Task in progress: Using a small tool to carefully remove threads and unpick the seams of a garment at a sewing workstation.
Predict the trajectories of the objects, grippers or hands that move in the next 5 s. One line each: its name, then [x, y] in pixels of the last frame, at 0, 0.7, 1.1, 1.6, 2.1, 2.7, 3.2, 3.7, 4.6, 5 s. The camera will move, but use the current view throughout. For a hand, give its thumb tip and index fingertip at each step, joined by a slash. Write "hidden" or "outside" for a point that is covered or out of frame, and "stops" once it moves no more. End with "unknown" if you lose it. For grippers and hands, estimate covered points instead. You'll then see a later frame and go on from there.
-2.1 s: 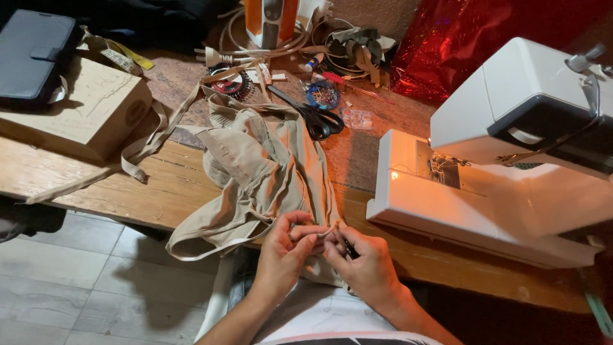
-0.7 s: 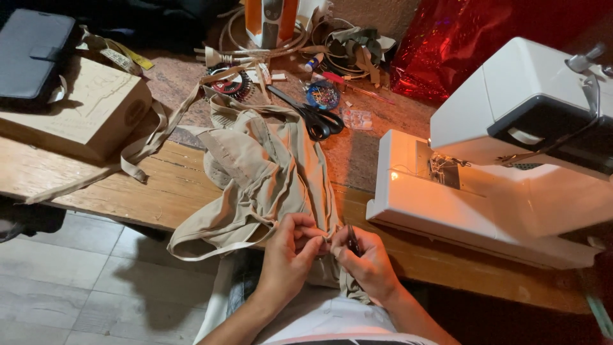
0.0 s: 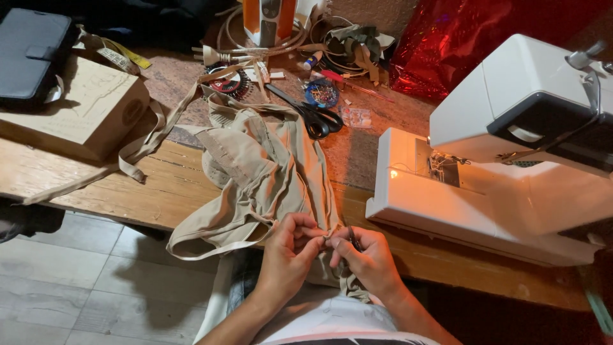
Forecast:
small black thread snips: [354, 241] [352, 238] [349, 240] [353, 251] [349, 262] [367, 254] [356, 264] [342, 259] [338, 255] [338, 255]
left hand: [322, 238]/[315, 229] [323, 240]/[317, 229] [323, 238]/[316, 228] [322, 237]/[314, 226] [323, 238]/[314, 228] [327, 260]/[321, 249] [318, 243]/[316, 241] [314, 244]/[313, 244] stops
right hand: [334, 239]/[332, 252] [331, 240]/[336, 249] [335, 251]/[338, 253] [331, 253]/[332, 259] [332, 259]/[327, 262] [369, 247]/[350, 253] [351, 248]/[333, 265] [331, 240]/[328, 266] stops

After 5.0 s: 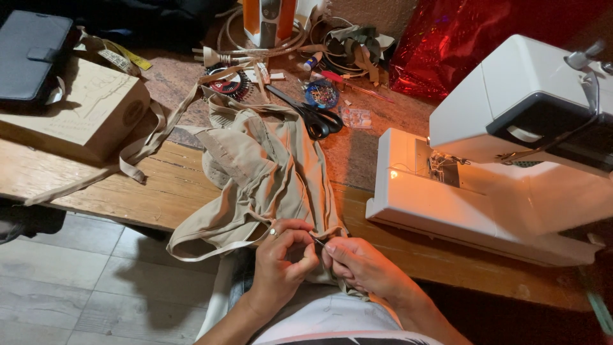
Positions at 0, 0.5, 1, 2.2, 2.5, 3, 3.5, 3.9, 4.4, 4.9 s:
small black thread snips: [336, 256] [341, 258] [337, 256] [342, 240] [350, 234] [350, 231] [351, 257] [352, 245] [345, 238] [352, 239]
left hand: [309, 245]/[311, 247] [310, 246]/[309, 247] [310, 245]/[309, 245] [310, 244]/[309, 230] [308, 234]/[312, 235] [307, 236]/[308, 229] [312, 243]/[315, 235] [315, 243]/[318, 239] stops
right hand: [326, 244]/[330, 268] [332, 244]/[329, 268] [328, 238]/[323, 264] [321, 242]/[321, 228] [329, 227]/[333, 227] [325, 232]/[325, 226] [325, 253]/[326, 245] [324, 246]/[320, 233] [328, 237]/[325, 233] [327, 246]/[338, 249]

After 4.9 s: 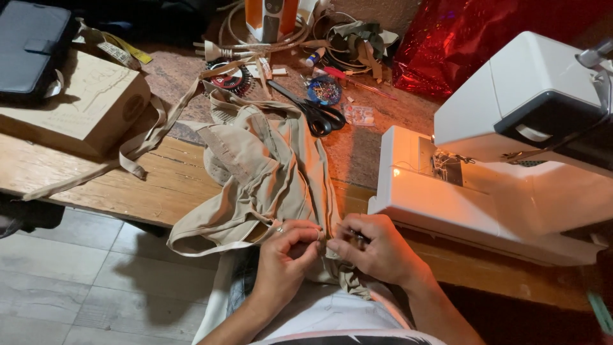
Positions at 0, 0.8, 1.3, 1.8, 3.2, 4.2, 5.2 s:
small black thread snips: [355, 238] [345, 221] [344, 226] [346, 221] [373, 285] [356, 291] [369, 295]
left hand: [319, 244]/[323, 240] [313, 244]/[314, 231] [316, 239]/[312, 233] [303, 237]/[306, 241] [311, 263]/[313, 261] [322, 285]/[321, 273] [326, 287]/[331, 277]
right hand: [330, 245]/[341, 248] [324, 230]/[325, 235] [321, 236]/[323, 240] [328, 231]/[327, 234] [351, 264]/[356, 261] [335, 268]/[339, 272] [340, 283]/[349, 276]

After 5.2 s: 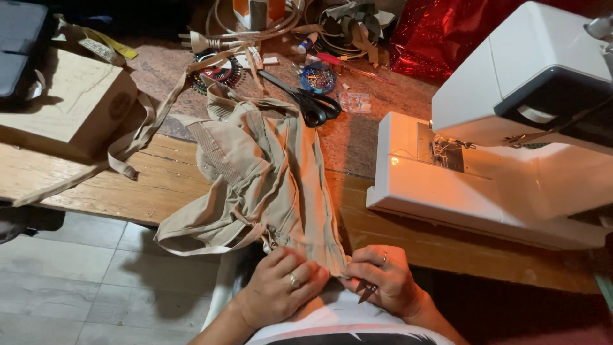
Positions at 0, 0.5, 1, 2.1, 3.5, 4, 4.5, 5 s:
small black thread snips: [368, 290] [358, 274] [394, 240] [346, 245] [310, 248] [311, 247] [311, 246] [321, 249]
left hand: [323, 285]/[327, 274] [280, 253]/[272, 240] [285, 251]/[266, 246] [288, 222]/[286, 243] [289, 222]/[292, 244] [291, 221]/[287, 248] [294, 224]/[287, 246] [296, 226]/[297, 238]
right hand: [338, 279]/[347, 272] [336, 270]/[329, 253] [364, 253]/[369, 223] [329, 233]/[319, 238] [293, 247]/[292, 271] [294, 245]/[300, 275] [297, 244]/[301, 272] [302, 246]/[313, 251]

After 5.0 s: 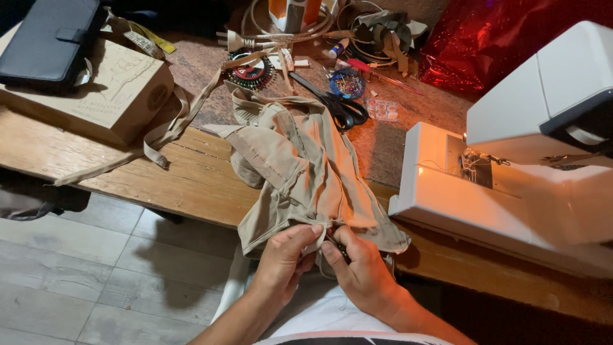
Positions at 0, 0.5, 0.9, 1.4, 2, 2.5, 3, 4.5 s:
right hand: [324, 247]/[334, 253] [332, 241]/[338, 251] [342, 238]/[340, 258] [343, 227]/[327, 254] [341, 228]/[326, 254] [340, 229]/[326, 253] [336, 229]/[325, 254] [329, 236]/[334, 245]

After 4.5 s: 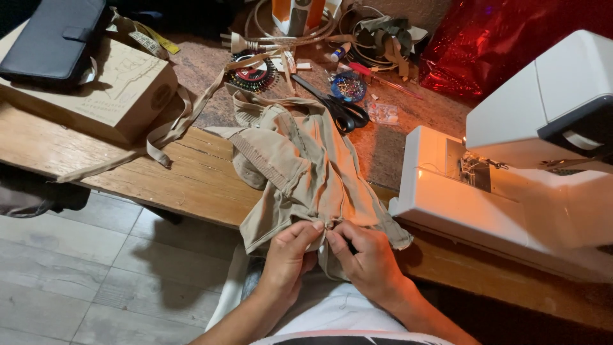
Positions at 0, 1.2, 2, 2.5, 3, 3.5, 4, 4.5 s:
small black thread snips: [350, 245] [351, 236] [352, 234] [349, 261] [352, 263] [350, 257] stops
left hand: [321, 223]/[318, 235] [323, 233]/[317, 230] [318, 232]/[317, 240] [317, 232]/[318, 241] [319, 232]/[318, 242] [319, 231]/[318, 243] [320, 231]/[319, 241] [319, 230]/[318, 249]
right hand: [330, 235]/[334, 244] [328, 231]/[328, 232] [329, 228]/[329, 232] [341, 240]/[327, 264] [334, 236]/[326, 261] [334, 233]/[325, 255] stops

